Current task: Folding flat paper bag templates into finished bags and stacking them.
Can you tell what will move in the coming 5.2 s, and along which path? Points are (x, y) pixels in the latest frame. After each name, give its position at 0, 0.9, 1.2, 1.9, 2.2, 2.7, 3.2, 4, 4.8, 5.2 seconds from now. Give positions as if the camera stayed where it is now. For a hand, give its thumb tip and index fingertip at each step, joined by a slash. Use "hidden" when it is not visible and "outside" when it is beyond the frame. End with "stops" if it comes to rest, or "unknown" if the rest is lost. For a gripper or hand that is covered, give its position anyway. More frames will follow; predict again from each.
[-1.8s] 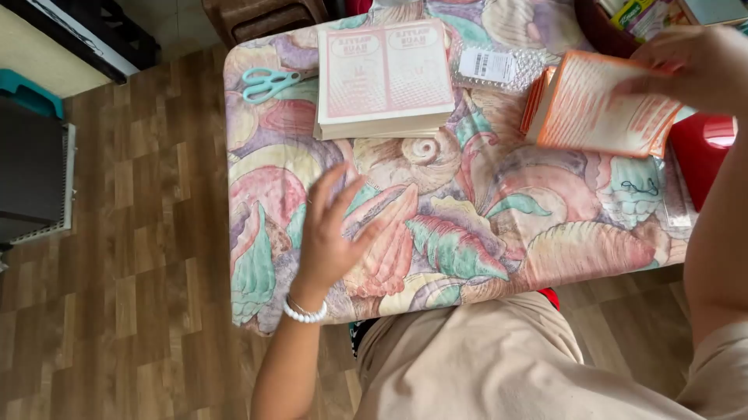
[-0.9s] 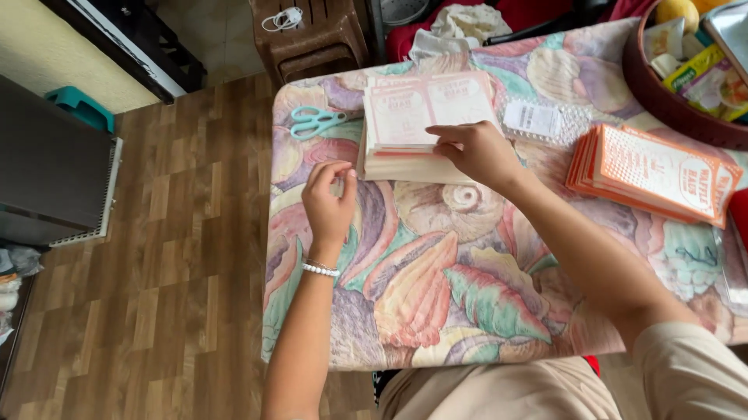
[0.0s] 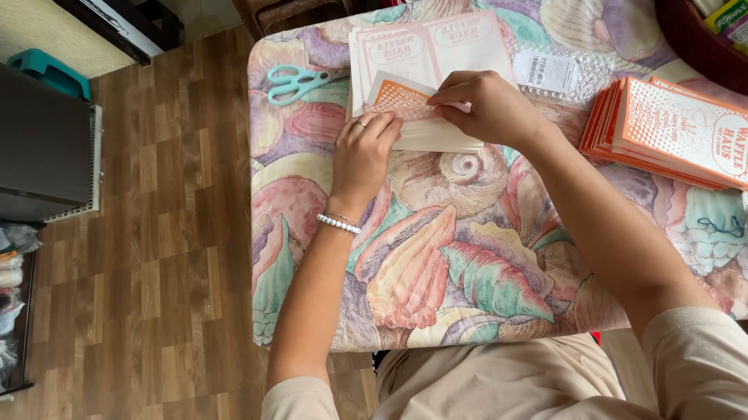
Waffle Haus printed paper bag template: (430, 72) (428, 75) (426, 79) (421, 85) (418, 82) (473, 172) (499, 251) (491, 261) (492, 244) (505, 301)
left hand: (395, 133)/(401, 120) (400, 131)/(395, 125) (395, 131)/(398, 127) (398, 122)/(380, 115) (404, 130)/(366, 108) (409, 182)/(412, 174) (443, 236)/(432, 245) (425, 240)/(418, 231) (405, 230)/(416, 224) (405, 241)/(417, 234)
right hand: (439, 109)/(428, 104) (435, 107)/(436, 112) (435, 100)/(434, 100) (428, 118)/(429, 118) (432, 87)/(438, 90) (426, 254)/(424, 222) (533, 210)/(552, 190) (522, 231)/(543, 213) (529, 225)/(553, 203) (571, 275)/(678, 225)

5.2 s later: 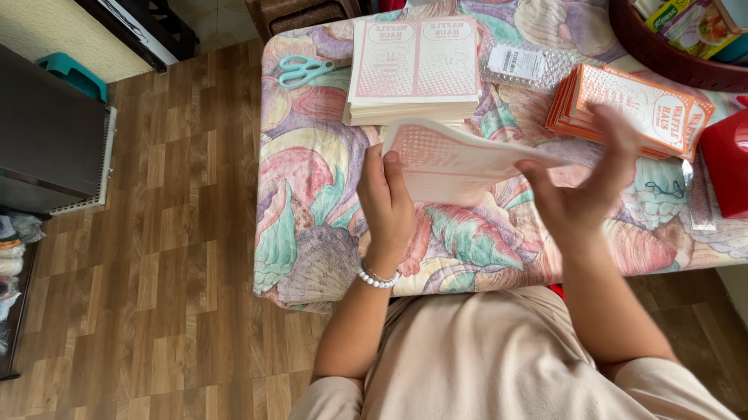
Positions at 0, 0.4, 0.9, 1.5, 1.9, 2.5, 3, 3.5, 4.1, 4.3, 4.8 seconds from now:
Waffle Haus printed paper bag template: (458, 163) (463, 170) (459, 181) (465, 176) (472, 195) (474, 217) stops
left hand: (390, 157)/(400, 155) (456, 154)/(415, 112) (402, 188)/(393, 179) (399, 179)/(406, 177) (397, 186)/(393, 213) (411, 205)/(410, 225) (411, 197)/(408, 193) (402, 180)/(410, 171) (405, 180)/(411, 176) (411, 177)/(415, 180) (412, 181)/(408, 188)
right hand: (515, 166)/(584, 111) (484, 160)/(497, 157) (505, 165)/(514, 164) (509, 177)/(520, 172) (522, 188)/(529, 175) (452, 177)/(455, 150) (433, 169)/(434, 167) (429, 174)/(427, 169) (453, 170)/(450, 174) (452, 177)/(459, 179) (457, 180)/(465, 188)

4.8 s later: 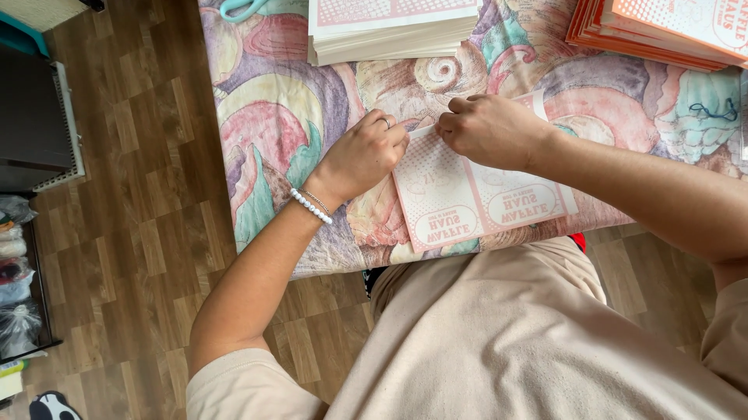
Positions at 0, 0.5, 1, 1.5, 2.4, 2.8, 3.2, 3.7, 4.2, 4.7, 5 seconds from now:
left hand: (400, 137)/(397, 147) (397, 134)/(412, 129) (389, 150)/(398, 143) (420, 165)/(428, 122) (434, 169)/(442, 124) (440, 169)/(445, 124) (446, 150)/(448, 135) (448, 144)/(470, 113) (459, 146)/(479, 110) (469, 146)/(490, 106) (468, 143)/(488, 109)
right hand: (455, 130)/(465, 138) (450, 131)/(457, 136) (439, 133)/(441, 132) (449, 134)/(449, 132) (480, 118)/(488, 128) (487, 119)/(490, 121) (500, 115)/(488, 110) (523, 109)/(521, 123) (533, 104)/(519, 98) (550, 98)/(547, 113) (540, 101)/(518, 99)

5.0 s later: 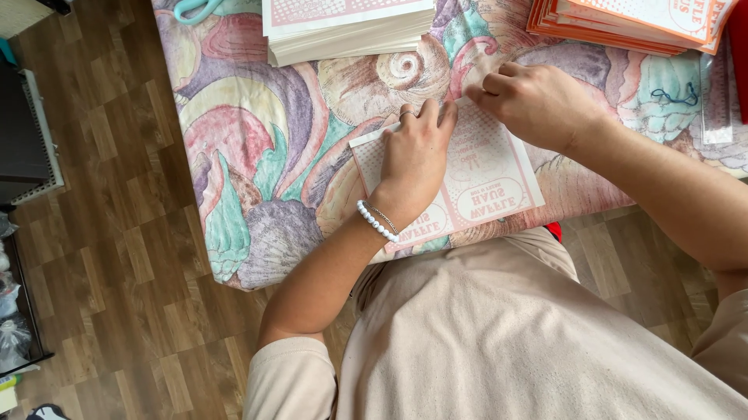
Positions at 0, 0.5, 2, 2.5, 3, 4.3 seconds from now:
Waffle Haus printed paper bag template: (441, 170) (440, 170) (463, 94) (396, 112) (385, 157) (420, 178)
left hand: (431, 141)/(448, 105) (427, 136)/(450, 103) (379, 80)/(381, 76) (317, 131)/(334, 103) (313, 168)/(329, 203) (327, 147)/(340, 125)
right hand: (499, 96)/(478, 94) (501, 97)/(489, 100) (550, 110)/outside (439, 88)/(457, 65) (352, 169)/(347, 26) (414, 101)/(412, 90)

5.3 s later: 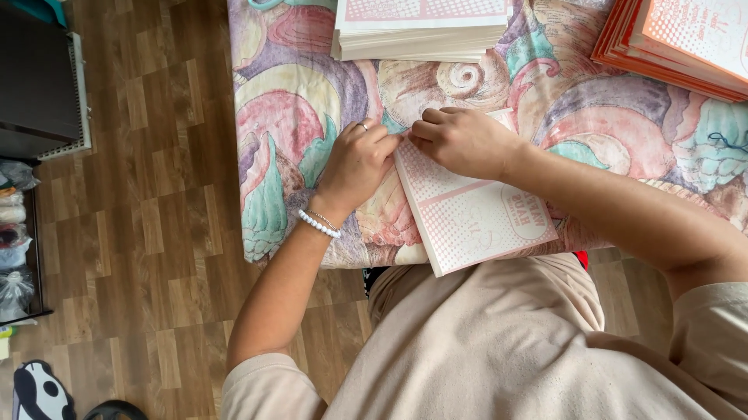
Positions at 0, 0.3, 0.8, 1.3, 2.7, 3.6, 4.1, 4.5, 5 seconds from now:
Waffle Haus printed paper bag template: (473, 187) (474, 186) (476, 187) (474, 188) (472, 186) (474, 186) (473, 185) (486, 178) (508, 150)
left hand: (395, 146)/(394, 150) (398, 180)/(417, 144) (403, 184)/(413, 147) (403, 188)/(412, 146) (431, 159)/(430, 135) (433, 152)/(452, 116) (437, 138)/(443, 100) (450, 132)/(442, 123) (421, 165)/(430, 152)
right hand: (423, 143)/(430, 144) (422, 141)/(426, 141) (431, 139)/(433, 138) (434, 141)/(438, 141) (492, 115)/(488, 112) (517, 107)/(484, 104) (550, 92)/(520, 95) (508, 169)/(540, 98) (537, 127)/(563, 109)

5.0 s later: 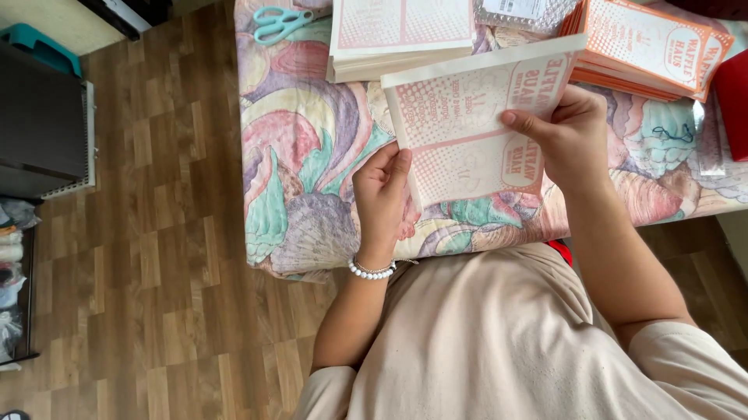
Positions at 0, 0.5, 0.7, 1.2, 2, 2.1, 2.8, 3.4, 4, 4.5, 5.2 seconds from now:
Waffle Haus printed paper bag template: (473, 135) (486, 148) (499, 184) (498, 205) (490, 196) (483, 198) (458, 226) (453, 262) (462, 239) (466, 229) (473, 231)
left hand: (401, 153)/(409, 143) (412, 165)/(416, 151) (406, 162)/(416, 162) (462, 156)/(479, 130) (456, 181)/(448, 167) (454, 176)/(449, 164) (452, 175)/(451, 163) (460, 230)/(476, 231) (461, 228)/(446, 231) (464, 212)/(454, 196) (470, 217)/(471, 213)
right hand: (494, 114)/(513, 100) (525, 136)/(535, 109) (552, 149)/(550, 134) (453, 196)/(456, 91) (489, 172)/(502, 136) (488, 168)/(505, 162) (498, 261)/(491, 244) (511, 280)/(500, 282) (516, 266)/(500, 224) (480, 202)/(483, 186) (489, 187)/(480, 182)

